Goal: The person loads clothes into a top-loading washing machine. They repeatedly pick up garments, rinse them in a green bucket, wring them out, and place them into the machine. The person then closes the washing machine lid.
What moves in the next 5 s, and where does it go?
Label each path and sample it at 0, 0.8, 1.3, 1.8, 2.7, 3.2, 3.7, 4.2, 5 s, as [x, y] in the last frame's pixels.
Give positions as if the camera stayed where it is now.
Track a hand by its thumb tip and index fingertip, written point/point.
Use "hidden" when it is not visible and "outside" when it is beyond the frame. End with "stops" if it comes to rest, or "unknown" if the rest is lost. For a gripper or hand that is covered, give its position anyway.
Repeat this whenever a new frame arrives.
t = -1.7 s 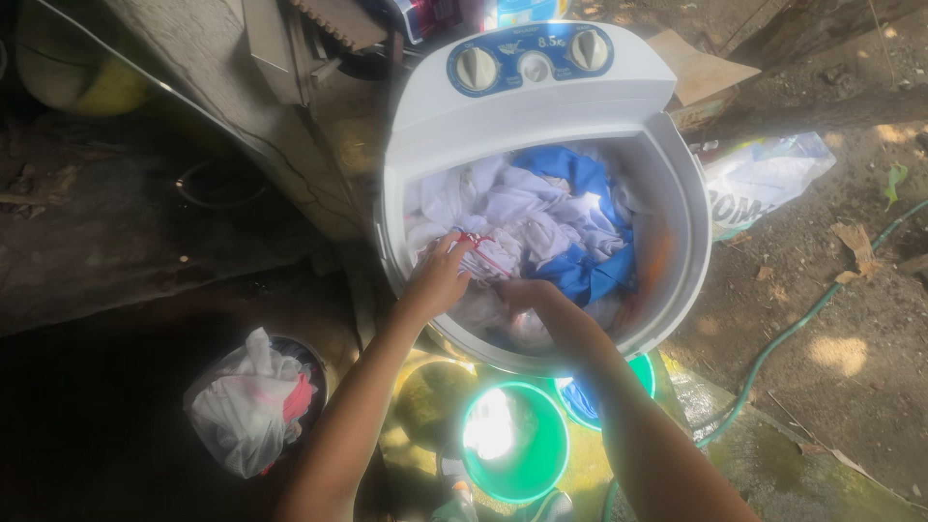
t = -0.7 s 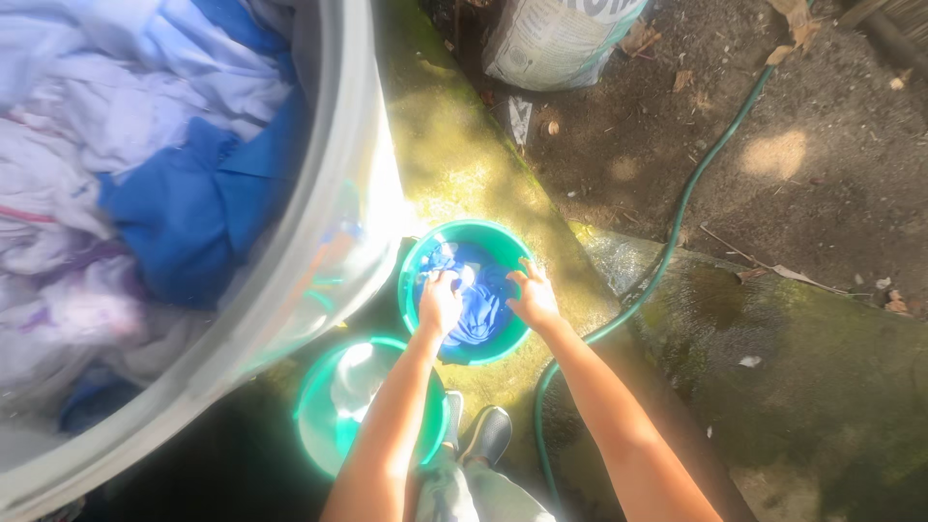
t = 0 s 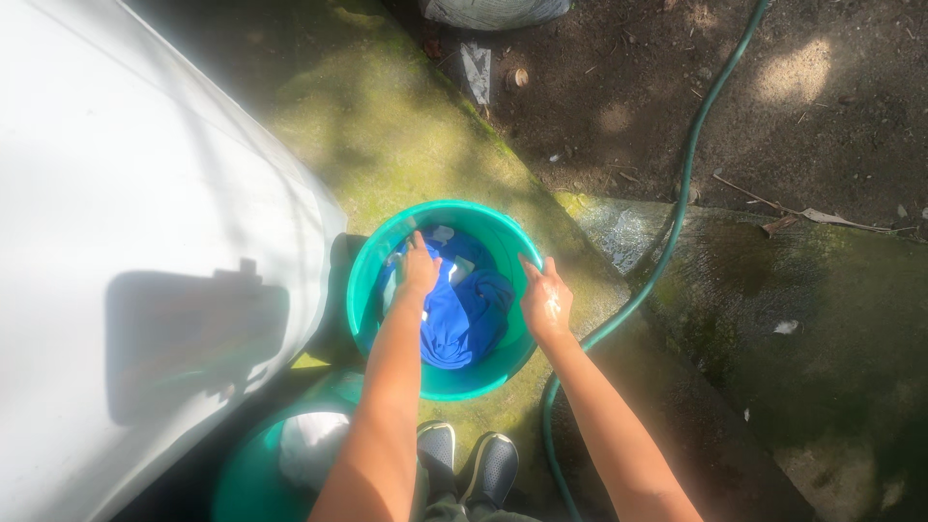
white shirt with blue trim: [406, 273] [497, 304] [468, 287] [500, 424] hidden outside outside outside outside
left hand: [436, 260]/[411, 232] [508, 337]/[499, 305] [458, 334]/[429, 274] [381, 441]/[332, 423] unknown
right hand: [534, 290]/[519, 258] [485, 311]/[491, 267] [517, 320]/[497, 256] [758, 271]/[787, 165] unknown

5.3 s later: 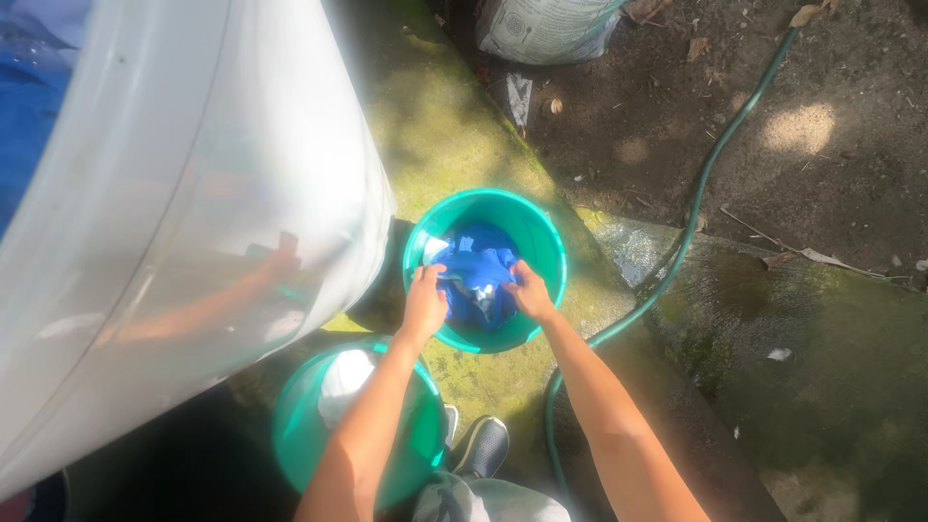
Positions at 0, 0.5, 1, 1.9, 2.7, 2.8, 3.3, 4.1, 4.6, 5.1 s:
blue jersey with lettered white panel: [476, 281] [525, 256] hidden outside outside stops
blue jersey with lettered white panel: hidden [418, 330] [418, 330] [418, 330] [418, 330] [418, 330] [471, 276] [488, 279] [551, 301] hidden
left hand: [443, 292]/[444, 266] [461, 283]/[455, 257] unknown
right hand: [504, 283]/[508, 274] [603, 269]/[586, 225] unknown

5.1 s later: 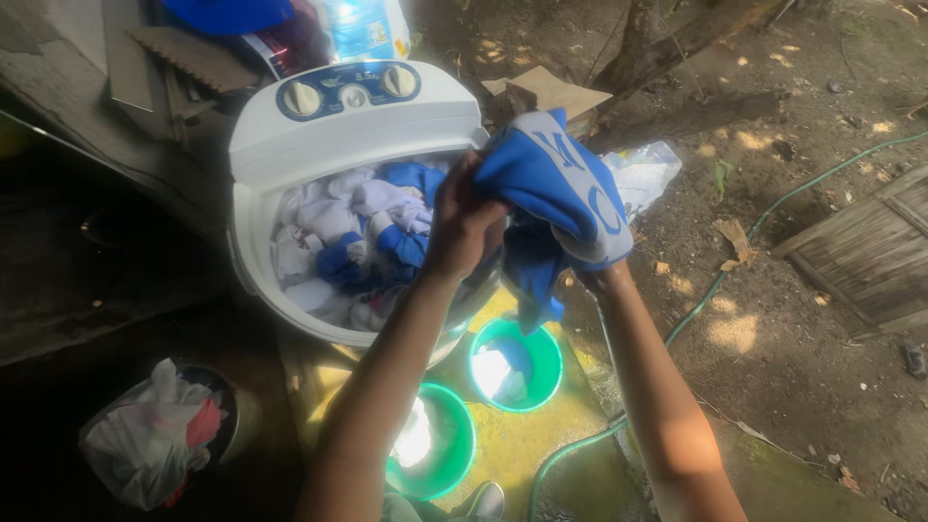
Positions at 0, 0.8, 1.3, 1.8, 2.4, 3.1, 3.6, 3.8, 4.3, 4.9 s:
blue jersey with lettered white panel: [551, 196] [366, 242] [375, 269] [401, 263] stops
pale lavender-white garment: [496, 370] [496, 370] [496, 370] [496, 370] [496, 370] [507, 374] [551, 357] [564, 349] [554, 231] [362, 251]
left hand: [508, 203]/[504, 175] [328, 250]/[325, 209] [347, 252]/[349, 216] [395, 249]/[396, 215] [553, 361]/[558, 343] [505, 361]/[507, 344] [517, 393]/[507, 348] [544, 382]/[531, 349] [482, 253]/[514, 238] [327, 247]/[322, 216]
right hand: [555, 225]/[569, 182] [360, 301]/[349, 252] [392, 322]/[388, 300] [402, 283]/[399, 259] [553, 378]/[557, 360] [501, 383]/[505, 369] [559, 369]/[557, 360] [586, 354]/[584, 341] [598, 240]/[595, 215] [388, 260]/[386, 228]

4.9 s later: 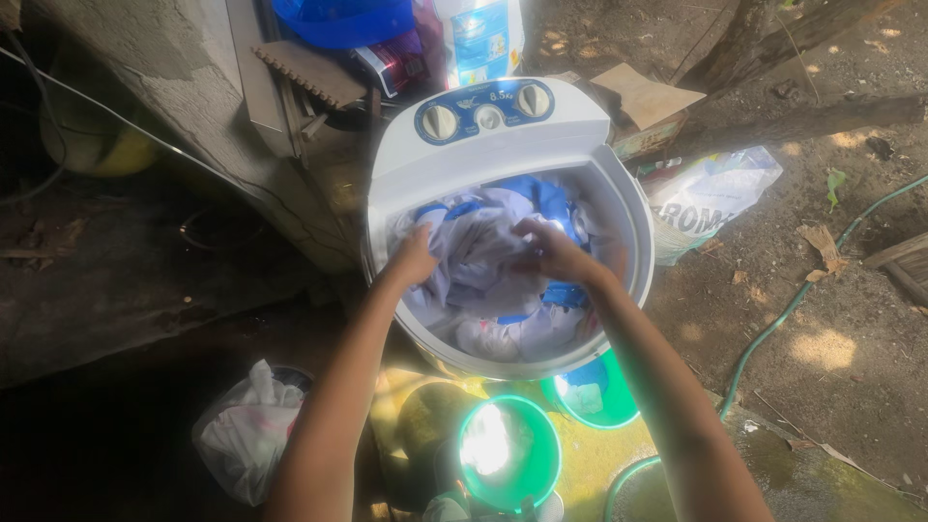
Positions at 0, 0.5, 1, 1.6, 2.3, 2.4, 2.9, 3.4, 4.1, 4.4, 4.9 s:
pale lavender-white garment: [478, 258] [439, 281] [450, 304] stops
white garment: [583, 397] hidden hidden hidden [585, 393] [579, 397] [602, 379] [647, 382] [732, 380] [767, 359] [681, 275]
left hand: [436, 251]/[431, 219] [449, 262]/[443, 219] [486, 268]/[486, 231] [654, 374]/[658, 356] [577, 368]/[571, 371] [574, 368]/[567, 372] [596, 374]/[583, 368] [611, 372]/[612, 372] [691, 344]/[685, 347] [767, 308]/[775, 314] [567, 233]/[571, 232]
right hand: [514, 271]/[512, 237] [468, 338]/[445, 305] [489, 328]/[475, 308] [661, 383]/[662, 365] [591, 389]/[600, 389] [593, 391]/[587, 401] [611, 392]/[616, 388] [661, 381]/[664, 373] [767, 372]/[769, 363] [736, 384]/[761, 354] [791, 236]/[756, 223]

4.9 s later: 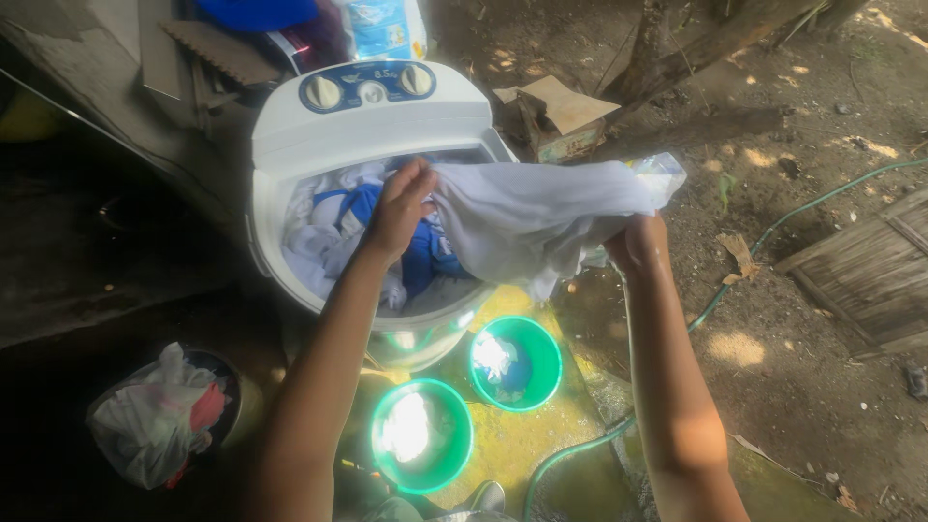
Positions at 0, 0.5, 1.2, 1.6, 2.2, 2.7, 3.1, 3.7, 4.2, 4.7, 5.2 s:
white garment: [529, 218] [358, 236] [344, 283] [342, 258] stops
white garment: [493, 357] [493, 357] [493, 357] [493, 357] [493, 357] [507, 356] [528, 347] [590, 335] [589, 317] [605, 307] [533, 201]
left hand: [427, 179]/[433, 180] [312, 226]/[314, 194] [322, 241]/[323, 209] [456, 240]/[460, 208] [524, 361]/[524, 344] [507, 366]/[508, 351] [527, 359]/[532, 344] [579, 352]/[575, 327] [601, 302]/[590, 297] [618, 272]/[618, 269] [427, 212]/[423, 211]
right hand: [629, 184]/[606, 176] [385, 223]/[381, 199] [361, 315]/[354, 297] [472, 272]/[469, 244] [543, 381]/[546, 364] [510, 373]/[511, 363] [536, 354]/[539, 352] [618, 332]/[616, 318] [618, 322]/[611, 316] [591, 334]/[605, 298] [580, 199]/[554, 158]

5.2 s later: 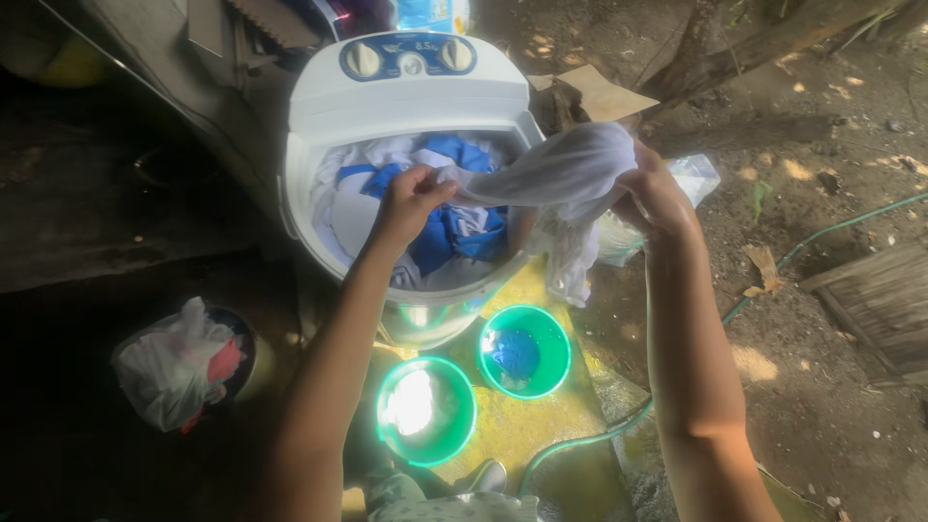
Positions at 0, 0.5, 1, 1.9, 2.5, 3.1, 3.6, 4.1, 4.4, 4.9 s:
white garment: [566, 181] [353, 206] [350, 243] [334, 240] stops
blue garment: [515, 352] [515, 352] hidden hidden [516, 343] [544, 343] [561, 326] [596, 321] [608, 292] [573, 115]
left hand: [454, 184]/[450, 183] [316, 202]/[327, 178] [327, 218]/[330, 195] [543, 332]/[550, 315] [501, 352]/[502, 340] [516, 356]/[516, 347] [552, 331]/[549, 328] [586, 315]/[591, 315] [544, 280]/[536, 285] [458, 120]/[500, 112]
right hand: [616, 183]/[593, 137] [374, 199]/[365, 164] [380, 302]/[360, 282] [563, 345]/[566, 330] [505, 378]/[509, 366] [552, 350]/[552, 350] [575, 340]/[576, 336] [587, 335]/[596, 320] [644, 283]/[640, 278] [619, 118]/[621, 87]

